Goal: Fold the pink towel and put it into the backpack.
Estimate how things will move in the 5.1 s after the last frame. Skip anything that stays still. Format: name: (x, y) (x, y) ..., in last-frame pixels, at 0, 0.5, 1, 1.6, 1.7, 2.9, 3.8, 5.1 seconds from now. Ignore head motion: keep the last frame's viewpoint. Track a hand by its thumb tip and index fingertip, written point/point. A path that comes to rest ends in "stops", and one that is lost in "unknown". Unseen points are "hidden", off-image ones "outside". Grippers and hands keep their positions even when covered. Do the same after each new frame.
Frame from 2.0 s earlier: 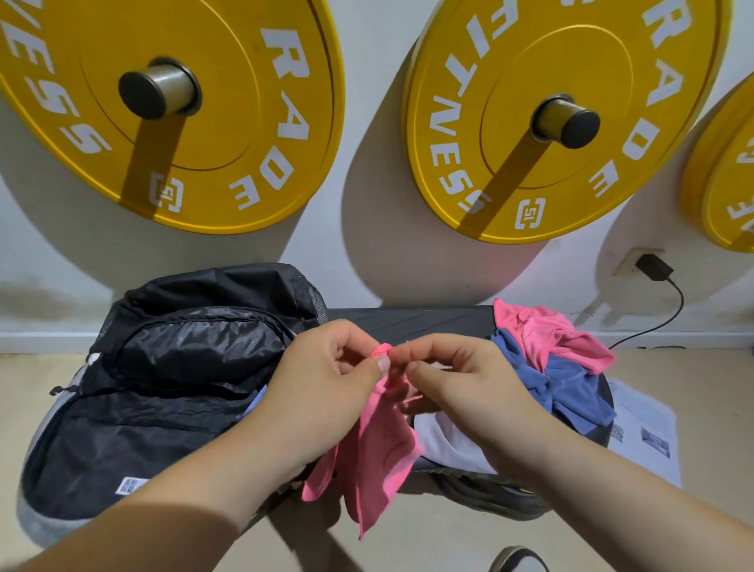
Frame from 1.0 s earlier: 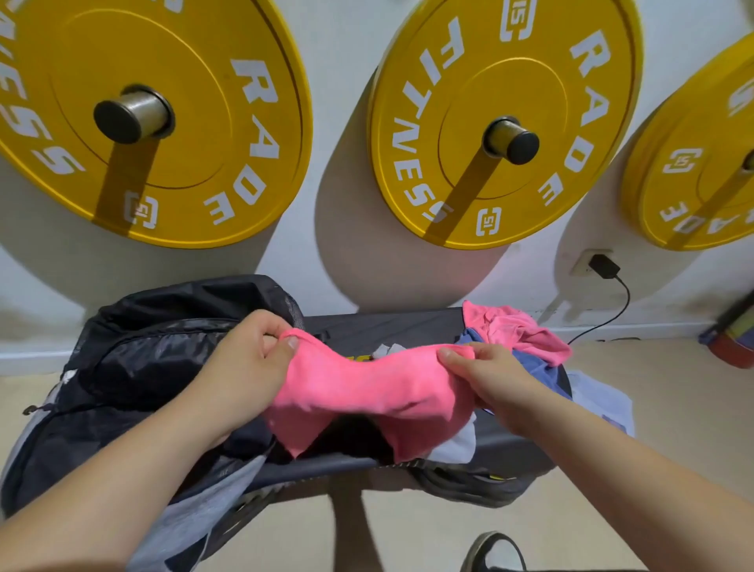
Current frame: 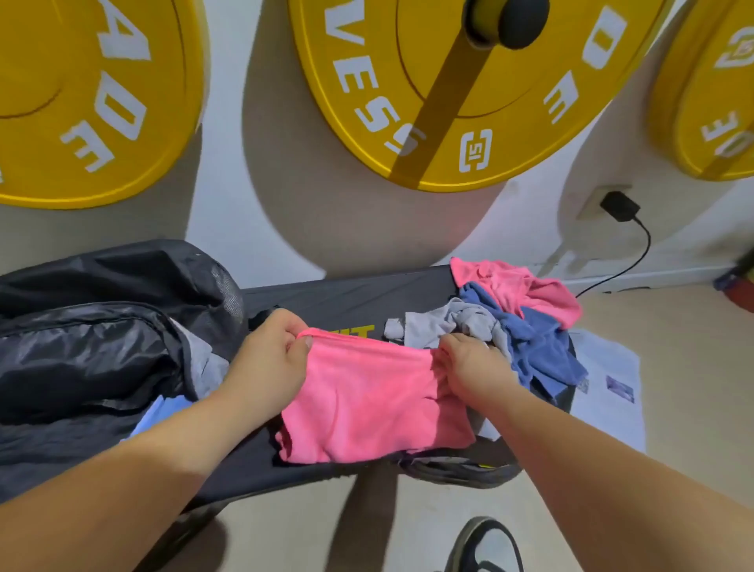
pink towel: (371, 397) (339, 322) (330, 273) (323, 437) (319, 430) (318, 403) (361, 399) (328, 417)
left hand: (306, 337)/(306, 338) (212, 266)/(230, 273) (195, 297)/(210, 296) (193, 493)/(216, 488) (195, 461)/(213, 463) (230, 470)/(256, 453) (270, 337)/(287, 320) (285, 379)/(294, 361)
right hand: (445, 356)/(448, 362) (415, 218)/(421, 233) (422, 250)/(428, 248) (426, 446)/(434, 447) (417, 418)/(427, 421) (374, 371)/(372, 364) (395, 388)/(418, 401) (326, 339)/(341, 344)

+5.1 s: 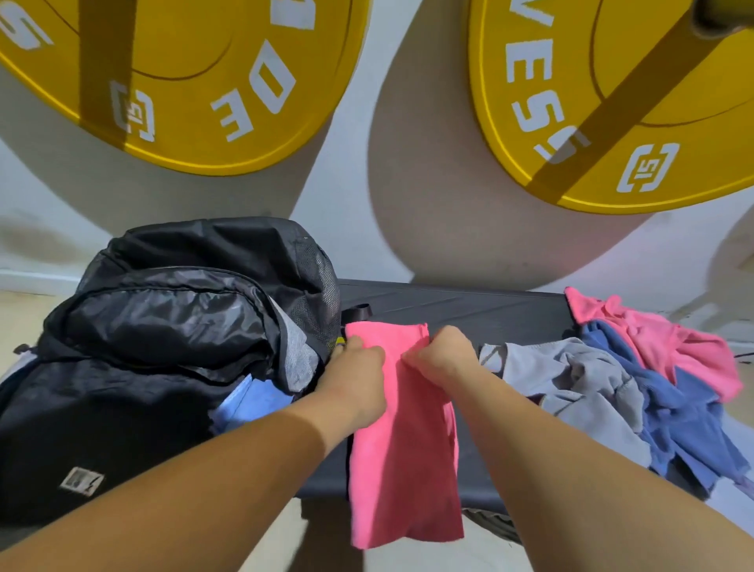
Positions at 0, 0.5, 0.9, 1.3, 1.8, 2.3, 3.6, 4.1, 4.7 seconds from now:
pink towel: (403, 436) (418, 375) (420, 359) (432, 376) (426, 369) (431, 376) (422, 378) (408, 392) (403, 384)
left hand: (366, 384)/(375, 365) (383, 340)/(397, 316) (455, 475)/(441, 439) (407, 402)/(386, 416) (440, 454)/(422, 453) (449, 436)/(436, 437) (361, 454)/(375, 449) (363, 481)/(365, 473) (344, 472)/(363, 472)
right hand: (412, 350)/(427, 359) (461, 311)/(469, 303) (478, 394)/(456, 389) (490, 439)/(466, 446) (446, 454)/(454, 442) (484, 480)/(502, 481) (420, 472)/(433, 432) (436, 456)/(440, 463) (443, 470)/(441, 454)

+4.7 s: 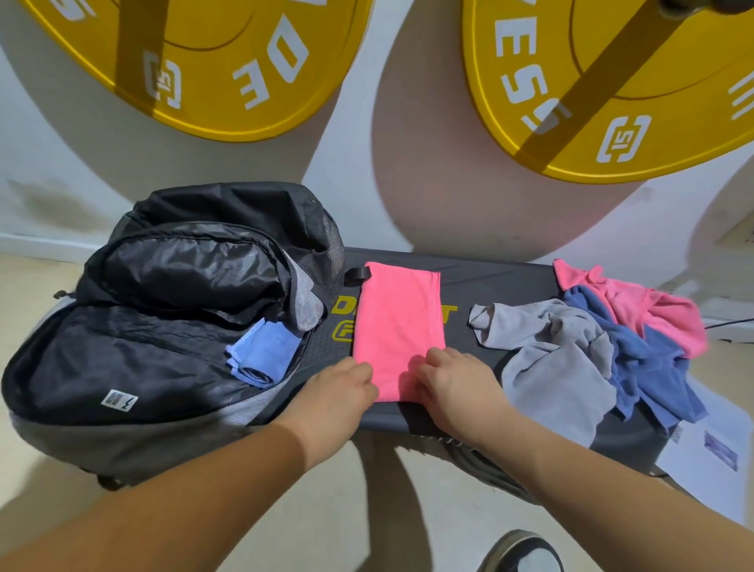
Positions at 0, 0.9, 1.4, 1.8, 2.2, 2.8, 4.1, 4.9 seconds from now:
pink towel: (398, 331) (399, 342) (398, 335) (397, 344) (398, 340) (395, 355) (393, 356) (392, 361)
left hand: (345, 403)/(361, 404) (346, 379)/(348, 378) (360, 392)/(370, 392) (359, 376)/(350, 374) (358, 412)/(376, 397) (360, 381)/(353, 380) (367, 410)/(383, 384) (377, 397)/(376, 388)
right hand: (432, 407)/(430, 392) (431, 394)/(442, 395) (426, 408)/(429, 393) (424, 381)/(439, 383) (424, 403)/(431, 395) (435, 382)/(434, 384) (428, 399)/(430, 388) (420, 352)/(431, 352)

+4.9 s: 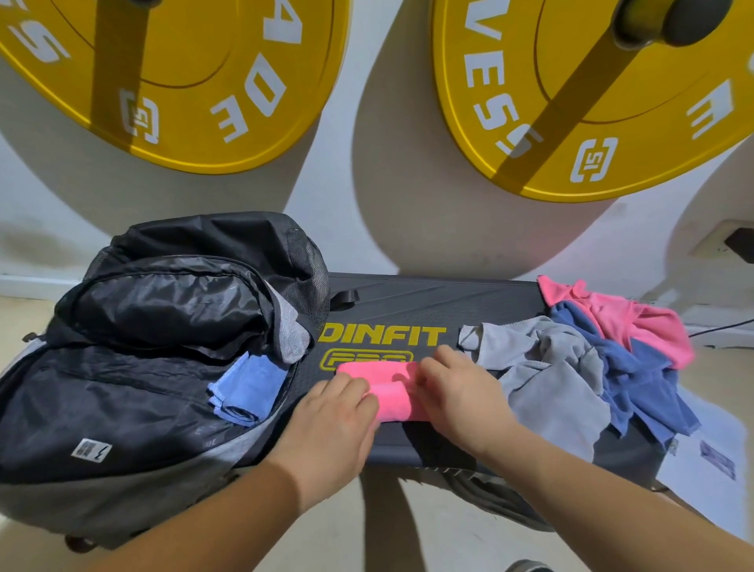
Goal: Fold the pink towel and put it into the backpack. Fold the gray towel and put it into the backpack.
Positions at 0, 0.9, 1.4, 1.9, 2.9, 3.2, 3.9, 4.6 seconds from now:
pink towel: (383, 390) (381, 386) (383, 399) (278, 376) (197, 380) (215, 371) (231, 356) (201, 369)
gray towel: (545, 377) (545, 377) (545, 377) (545, 377) (545, 377) (545, 377) (545, 377) (549, 397)
left hand: (369, 429)/(368, 420) (367, 382)/(368, 375) (378, 422)/(370, 402) (259, 392)/(279, 357) (157, 403)/(168, 376) (181, 374)/(201, 352) (198, 381)/(226, 352) (466, 392)/(472, 365)
right hand: (410, 379)/(422, 378) (390, 396)/(406, 374) (395, 423)/(405, 386) (299, 390)/(290, 340) (274, 332)/(258, 312) (221, 288)/(236, 289) (265, 292)/(259, 260) (546, 371)/(555, 353)

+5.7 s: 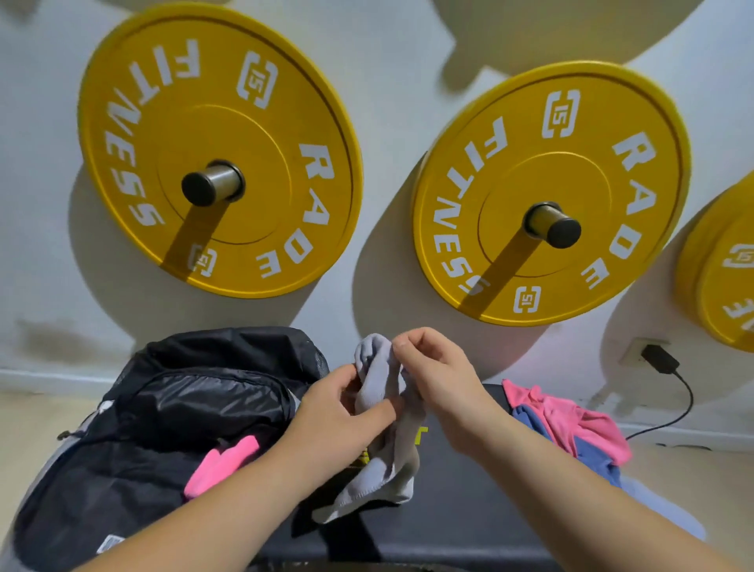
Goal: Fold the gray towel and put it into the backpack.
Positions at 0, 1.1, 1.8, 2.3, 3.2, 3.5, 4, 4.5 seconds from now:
gray towel: (382, 430) (391, 554) (385, 509) (427, 505) (375, 471) (407, 528) (363, 497) (387, 504)
left hand: (397, 405)/(391, 394) (376, 467)/(381, 444) (355, 454)/(339, 453) (390, 446)/(400, 442) (320, 360)/(316, 368) (386, 443)/(392, 432) (359, 394)/(366, 396) (376, 453)/(369, 448)
right hand: (394, 347)/(395, 356) (380, 459)/(388, 423) (436, 416)/(447, 435) (413, 425)/(410, 436) (448, 443)/(441, 439) (407, 429)/(403, 438) (443, 454)/(435, 465) (418, 410)/(426, 437)

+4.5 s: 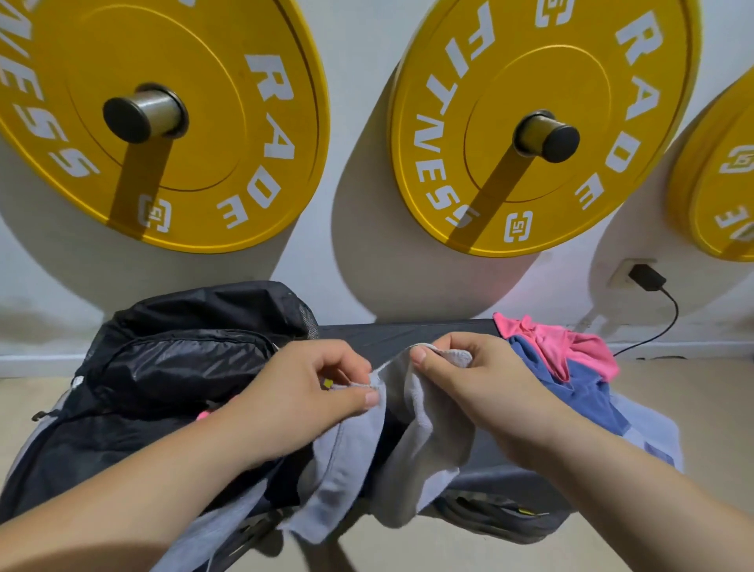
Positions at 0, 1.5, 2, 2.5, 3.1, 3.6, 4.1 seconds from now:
gray towel: (389, 442) (373, 465) (375, 419) (370, 401) (399, 408) (420, 408) (438, 294)
left hand: (373, 397)/(365, 393) (395, 372)/(394, 352) (362, 324)/(376, 326) (283, 298)/(294, 300) (287, 310)/(298, 311) (310, 332)/(320, 337) (332, 294)/(344, 292)
right hand: (414, 348)/(424, 375) (405, 391)/(377, 382) (400, 413)/(392, 386) (467, 365)/(473, 378) (519, 317)/(521, 332) (534, 316)/(523, 322) (545, 282)/(536, 284)

